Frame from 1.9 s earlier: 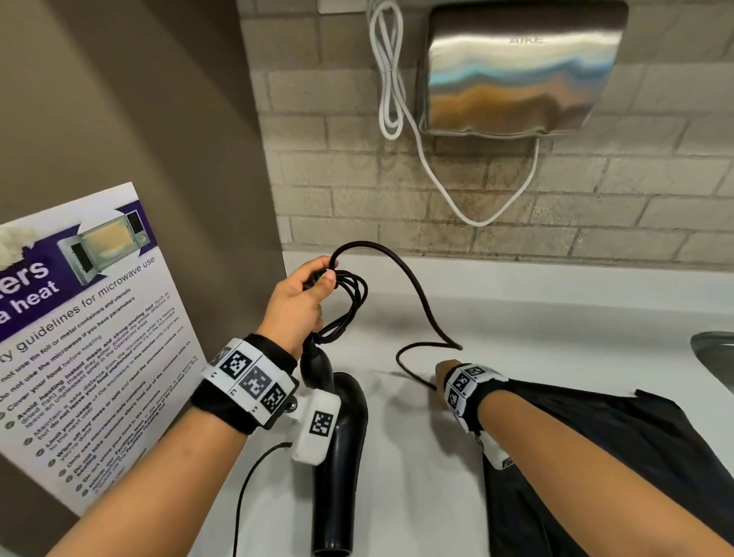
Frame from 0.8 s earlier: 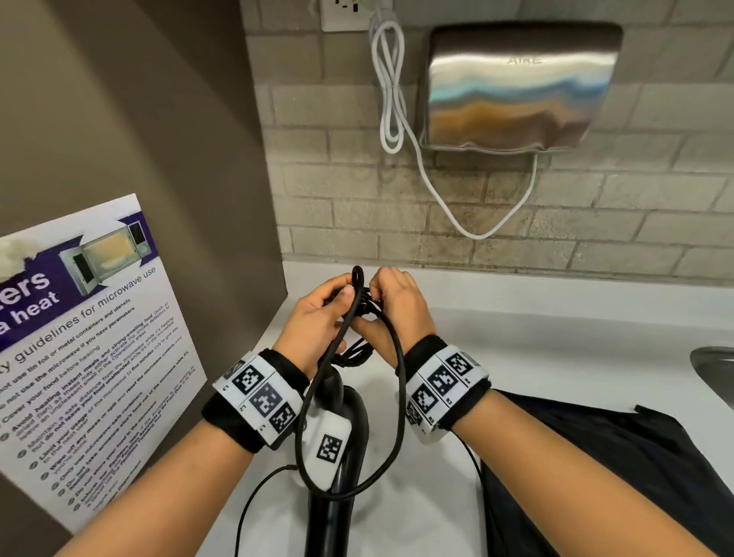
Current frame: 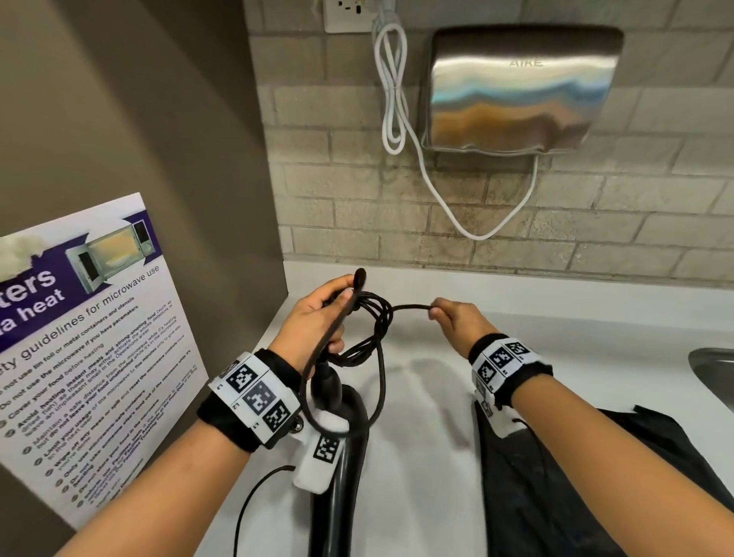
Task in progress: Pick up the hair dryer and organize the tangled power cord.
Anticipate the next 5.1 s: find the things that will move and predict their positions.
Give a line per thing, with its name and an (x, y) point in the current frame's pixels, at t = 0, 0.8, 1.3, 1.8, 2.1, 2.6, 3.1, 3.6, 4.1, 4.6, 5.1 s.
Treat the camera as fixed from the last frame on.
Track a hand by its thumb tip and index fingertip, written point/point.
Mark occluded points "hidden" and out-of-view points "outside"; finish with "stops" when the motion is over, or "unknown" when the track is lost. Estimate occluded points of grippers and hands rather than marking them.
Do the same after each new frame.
black power cord: (367, 319) (368, 324) (358, 321) (371, 321) (368, 328) (367, 328) (370, 330) (360, 330) (343, 326) stops
left hand: (350, 291)/(365, 278) (349, 293)/(366, 275) (334, 285)/(346, 275) (354, 291)/(369, 276) (351, 290)/(363, 293) (353, 290)/(365, 289) (366, 294)/(369, 292) (356, 308)/(357, 293) (332, 302)/(341, 290) (333, 300)/(334, 301) (344, 301)/(348, 297)
right hand: (432, 309)/(431, 320) (368, 360)/(344, 345) (423, 352)/(417, 348) (361, 374)/(353, 372) (401, 355)/(393, 361) (372, 313)/(363, 311) (359, 322)/(370, 313) (369, 339)/(354, 325) (385, 335)/(355, 336) (371, 296)/(352, 300) (364, 250)/(347, 251)

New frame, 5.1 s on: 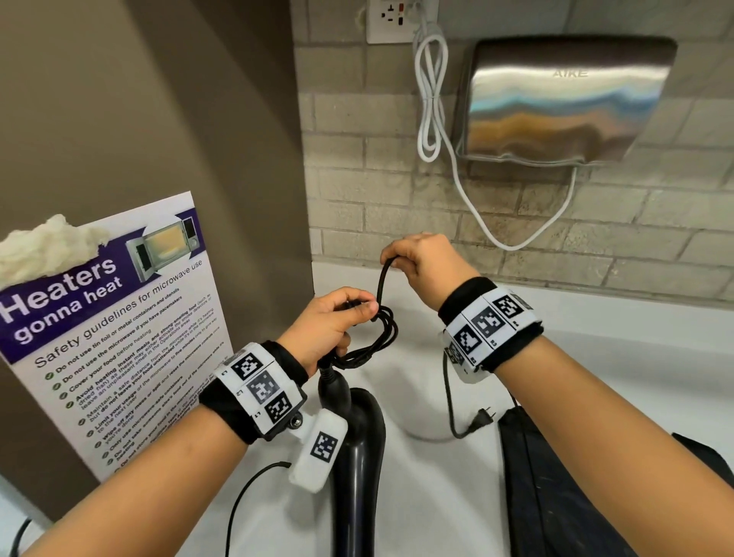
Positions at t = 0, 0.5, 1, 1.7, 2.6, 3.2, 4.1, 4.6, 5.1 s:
black hair dryer: (360, 446) (361, 447) (361, 453) (360, 460) (354, 461) (366, 456) stops
black power cord: (374, 331) (382, 339) (375, 321) (377, 322) (364, 329) (382, 322) (390, 328) stops
left hand: (375, 303)/(378, 299) (388, 321)/(400, 308) (364, 300)/(374, 292) (366, 297)/(371, 284) (353, 292)/(363, 291) (377, 295)/(391, 280) (381, 289)/(395, 274) (370, 285)/(387, 279) (368, 284)/(384, 282)
right hand: (396, 254)/(379, 254) (397, 254)/(377, 254) (425, 303)/(434, 268) (432, 413)/(436, 413) (380, 328)/(390, 330) (393, 318)/(381, 279) (399, 358)/(371, 330) (431, 333)/(421, 330) (392, 369)/(385, 372)

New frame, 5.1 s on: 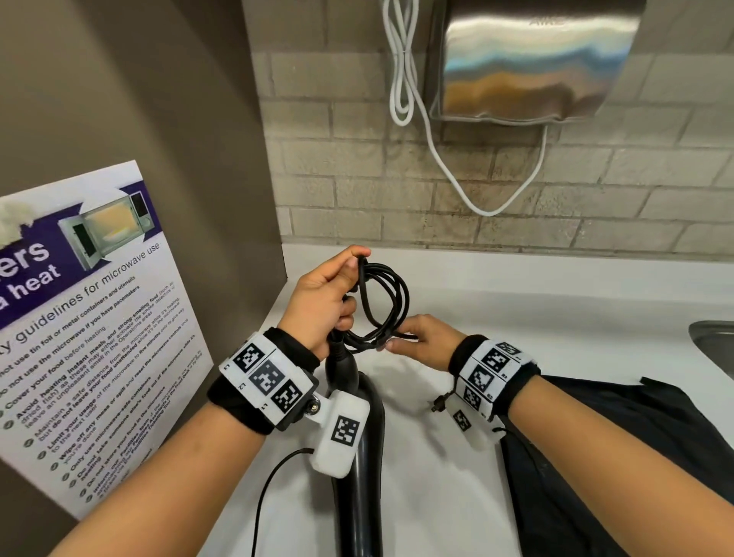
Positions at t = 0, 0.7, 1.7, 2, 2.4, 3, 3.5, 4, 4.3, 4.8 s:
black hair dryer: (369, 436) (369, 435) (359, 436) (352, 439) (349, 444) (353, 441) (356, 447) (374, 440) stops
black power cord: (376, 303) (378, 301) (370, 260) (368, 267) (370, 280) (352, 283) (359, 287) (369, 287) (364, 285) (378, 287)
left hand: (355, 255)/(373, 251) (382, 286)/(385, 262) (371, 261)/(379, 260) (365, 264)/(378, 247) (373, 268)/(388, 252) (332, 250)/(343, 237) (344, 255)/(360, 243) (345, 248)/(361, 237) (336, 250)/(351, 240) (360, 251)/(383, 244)
right hand: (383, 345)/(375, 349) (399, 289)/(385, 294) (402, 203)/(397, 206) (397, 199)/(390, 202) (373, 208)/(367, 212) (415, 268)/(412, 270) (417, 422)/(401, 405) (406, 304)/(415, 287) (398, 277)/(419, 261) (385, 277)/(381, 235)

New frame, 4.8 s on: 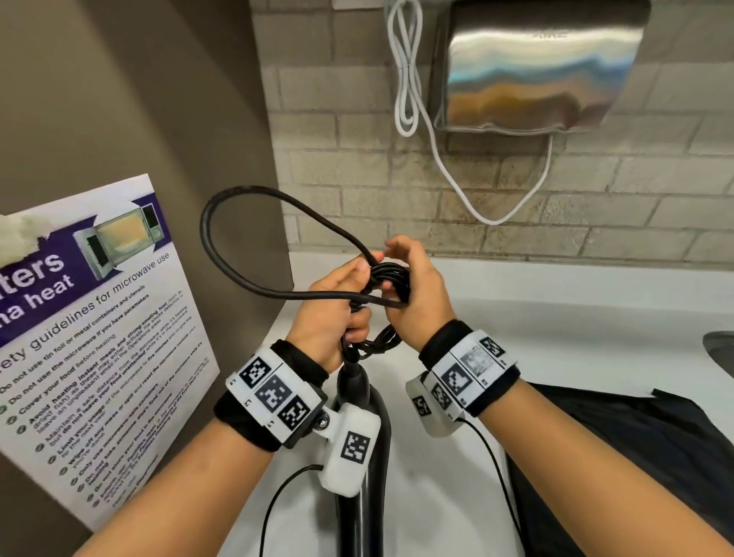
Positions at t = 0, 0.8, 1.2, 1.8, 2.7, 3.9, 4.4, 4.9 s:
black hair dryer: (378, 448) (372, 443) (374, 444) (372, 445) (365, 445) (355, 451) (358, 460) (366, 461)
black power cord: (381, 296) (372, 303) (378, 305) (379, 307) (374, 299) (376, 298) (364, 288) (355, 258)
left hand: (364, 261)/(386, 254) (351, 257)/(368, 244) (365, 259)/(380, 234) (358, 261)/(375, 260) (379, 271)/(379, 262) (381, 283)/(396, 283) (369, 276)/(371, 256) (358, 260)/(357, 237)
right hand: (389, 286)/(385, 245) (452, 362)/(455, 375) (403, 327)/(388, 326) (399, 340)/(390, 332) (403, 281)/(391, 286) (402, 217)/(398, 218) (438, 287)/(434, 298) (447, 375)/(441, 384)

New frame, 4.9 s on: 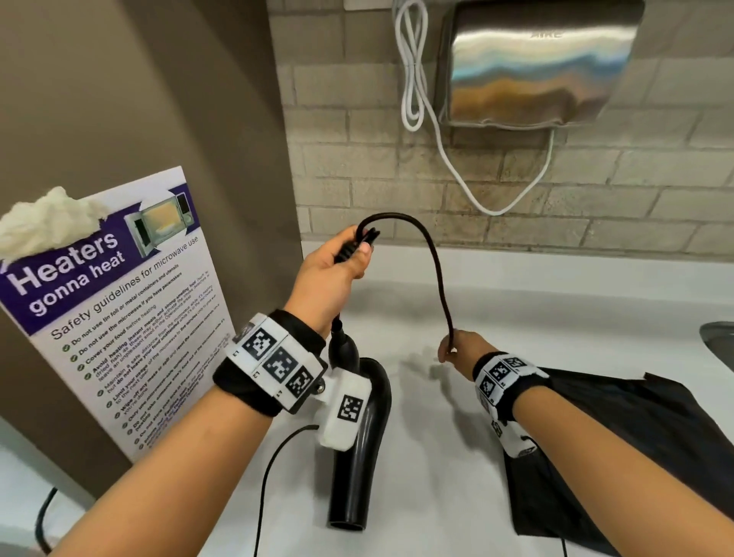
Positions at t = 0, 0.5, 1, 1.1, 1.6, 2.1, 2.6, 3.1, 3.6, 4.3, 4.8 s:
black hair dryer: (369, 418) (389, 418) (394, 420) (392, 414) (382, 393) (386, 391) (385, 392) (381, 392) (373, 395) (365, 399) (360, 401)
black power cord: (362, 243) (372, 261) (365, 264) (360, 260) (367, 259) (384, 253) (394, 254) (394, 260) (391, 265) (384, 273) (388, 282)
left hand: (365, 244)/(364, 223) (364, 236)/(373, 221) (342, 231)/(357, 229) (336, 228)/(350, 226) (344, 220)/(357, 213) (368, 227)/(384, 217) (389, 227)/(407, 214) (381, 225)/(391, 203) (374, 223)/(379, 216) (372, 217)/(375, 224) (386, 248)/(390, 240)
right hand: (447, 354)/(441, 361) (451, 294)/(436, 284) (454, 299)/(447, 288) (445, 310)/(440, 310) (436, 297)/(437, 302) (398, 264)/(412, 251) (412, 243)/(395, 210) (431, 269)/(446, 278) (427, 300)/(415, 289) (425, 287)/(417, 294) (420, 261)/(409, 264)

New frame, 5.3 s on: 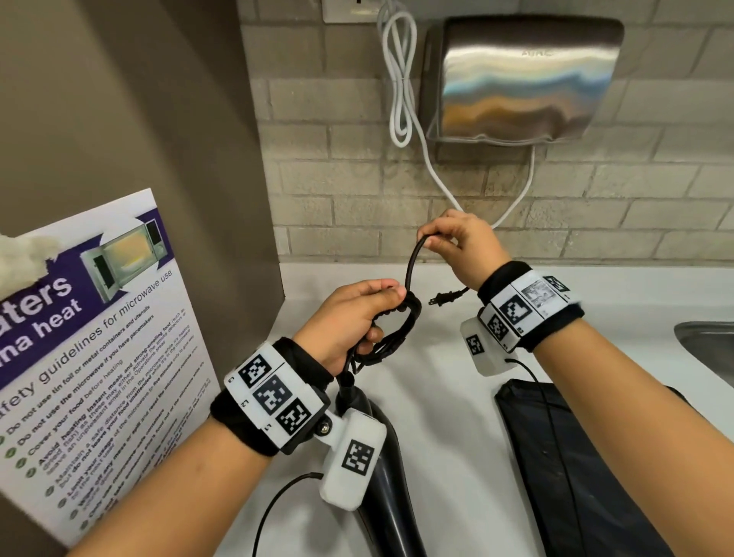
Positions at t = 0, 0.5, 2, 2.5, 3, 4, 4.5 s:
black hair dryer: (384, 471) (380, 474) (409, 478) (419, 466) (412, 469) (413, 489) (422, 487)
black power cord: (395, 322) (393, 322) (416, 300) (431, 292) (425, 301) (434, 313) (440, 308)
left hand: (402, 289)/(407, 288) (401, 299)/(416, 290) (386, 262)/(399, 258) (411, 266)/(429, 247) (405, 269)/(429, 254) (433, 272)/(459, 277) (460, 279)/(471, 274)
right hand: (422, 238)/(414, 237) (432, 230)/(427, 229) (431, 325)/(450, 312) (422, 290)/(439, 280) (407, 320)/(406, 298) (441, 333)/(426, 318) (446, 313)/(428, 308)

